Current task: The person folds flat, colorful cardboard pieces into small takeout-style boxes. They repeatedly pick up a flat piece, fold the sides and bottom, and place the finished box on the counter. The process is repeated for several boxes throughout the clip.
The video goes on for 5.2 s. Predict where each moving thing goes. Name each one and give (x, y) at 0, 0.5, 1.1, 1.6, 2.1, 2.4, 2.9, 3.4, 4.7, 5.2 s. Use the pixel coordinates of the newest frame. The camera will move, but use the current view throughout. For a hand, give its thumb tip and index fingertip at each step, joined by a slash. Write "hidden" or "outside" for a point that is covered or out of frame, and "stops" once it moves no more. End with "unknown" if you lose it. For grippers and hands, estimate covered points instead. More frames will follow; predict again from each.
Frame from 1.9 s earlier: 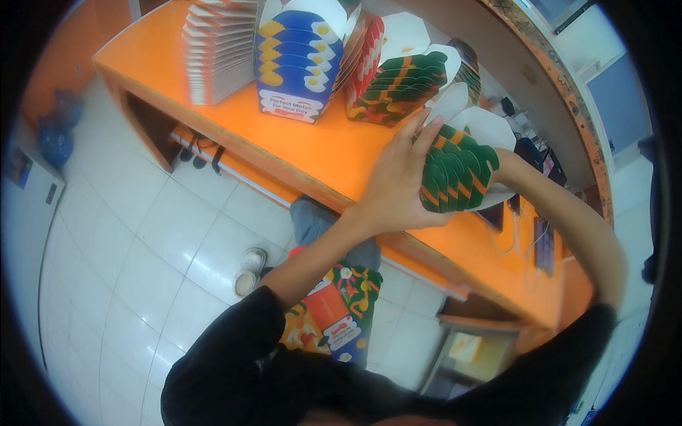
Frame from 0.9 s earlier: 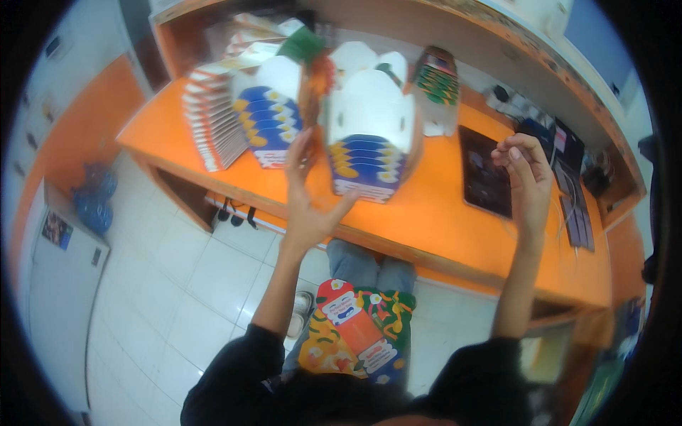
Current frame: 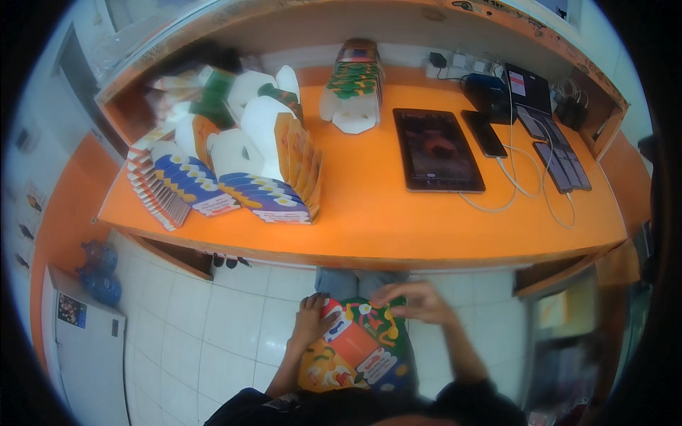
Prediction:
left hand: (336, 315)/(326, 295) (332, 315)/(326, 299) outside outside outside outside (330, 317)/(322, 305) (341, 313)/(331, 298) (326, 313)/(318, 299) (322, 359)/(339, 322)
right hand: (396, 308)/(387, 295) (368, 315)/(368, 301) (367, 312)/(371, 300) (367, 311)/(371, 300) (368, 313)/(368, 303) (449, 270)/(446, 266) (461, 150)/(463, 148) (372, 304)/(365, 297) (367, 320)/(363, 298) (370, 323)/(366, 305)

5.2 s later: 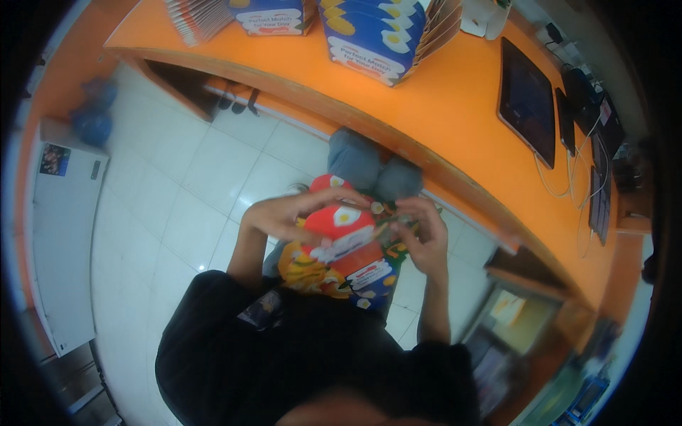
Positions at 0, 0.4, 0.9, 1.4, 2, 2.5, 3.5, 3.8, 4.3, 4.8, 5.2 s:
colorful foldable cardboard box piece: (357, 247) (366, 264) (360, 240) (366, 221) (352, 198) (347, 192) (352, 194) (346, 188) (343, 185) (347, 193) (353, 215)
left hand: (327, 251)/(361, 213) (317, 301)/(373, 262) (358, 223)/(355, 202) (357, 198)/(366, 186) (350, 225)/(355, 200) (355, 213)/(362, 207) (361, 217)/(364, 202) (356, 210)/(357, 200) (358, 212)/(358, 202) (357, 218)/(360, 207) (346, 235)/(352, 215)
right hand: (389, 228)/(396, 206) (386, 253)/(422, 216) (398, 227)/(398, 217) (407, 215)/(408, 198) (380, 232)/(390, 222) (378, 216)/(389, 217) (374, 216)/(383, 217) (371, 217)/(371, 207) (366, 214)/(375, 201) (360, 224)/(389, 175) (373, 217)/(395, 165)

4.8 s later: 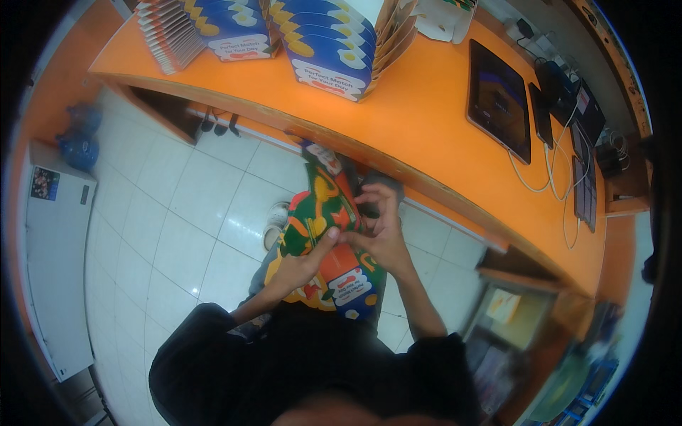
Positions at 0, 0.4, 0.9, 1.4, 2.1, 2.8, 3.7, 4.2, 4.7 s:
colorful foldable cardboard box piece: (324, 209) (331, 229) (325, 249) (328, 260) (336, 257) (343, 241) (351, 247) (347, 236) (345, 231)
left hand: (334, 232)/(336, 221) (325, 250)/(330, 230) (307, 274)/(323, 241) (316, 263)/(324, 243) (339, 247)/(337, 235) (338, 221)/(342, 218) (341, 211)/(354, 211) (339, 203)/(351, 202) (345, 207)/(357, 210)
right hand: (338, 237)/(364, 188) (350, 230)/(368, 177) (352, 245)/(364, 193) (355, 246)/(346, 223) (368, 238)/(371, 221) (384, 226)/(380, 210) (384, 230)/(376, 226) (380, 216)/(375, 204) (381, 211)/(374, 193)

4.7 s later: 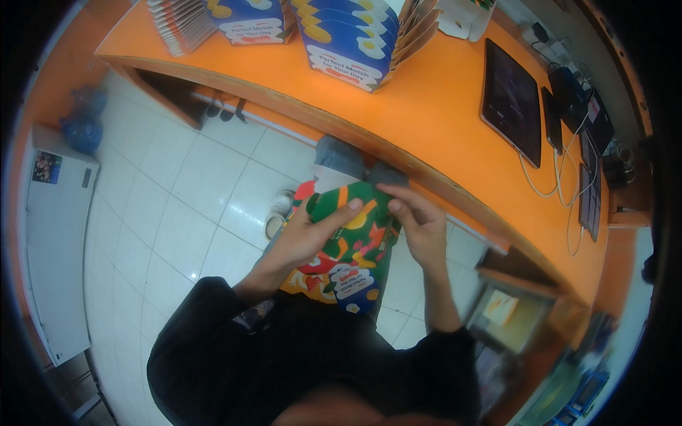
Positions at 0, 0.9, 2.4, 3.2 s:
colorful foldable cardboard box piece: (352, 224) (361, 255) (348, 245) (340, 244)
left hand: (353, 199)/(364, 203) (367, 223)/(373, 225) (359, 272)/(365, 246) (338, 216)/(359, 212)
right hand: (389, 206)/(383, 186) (405, 232)/(400, 233) (391, 257)/(382, 209) (379, 260)/(374, 239)

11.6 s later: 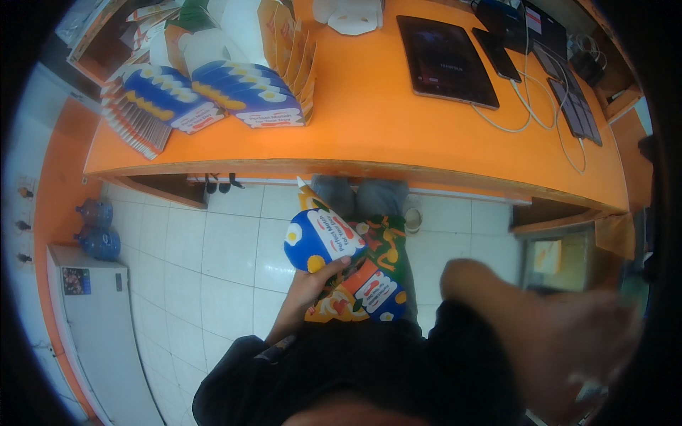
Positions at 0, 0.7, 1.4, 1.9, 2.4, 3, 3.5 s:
colorful foldable cardboard box piece: (323, 239) (339, 234) (342, 254) (342, 271) (344, 282) (342, 276) (339, 263)
left hand: (346, 260)/(340, 245) (359, 268)/(352, 241) (338, 290)/(345, 252) (336, 305)/(348, 271) (343, 302)/(357, 275) (340, 270)/(340, 257) (344, 262)/(340, 251)

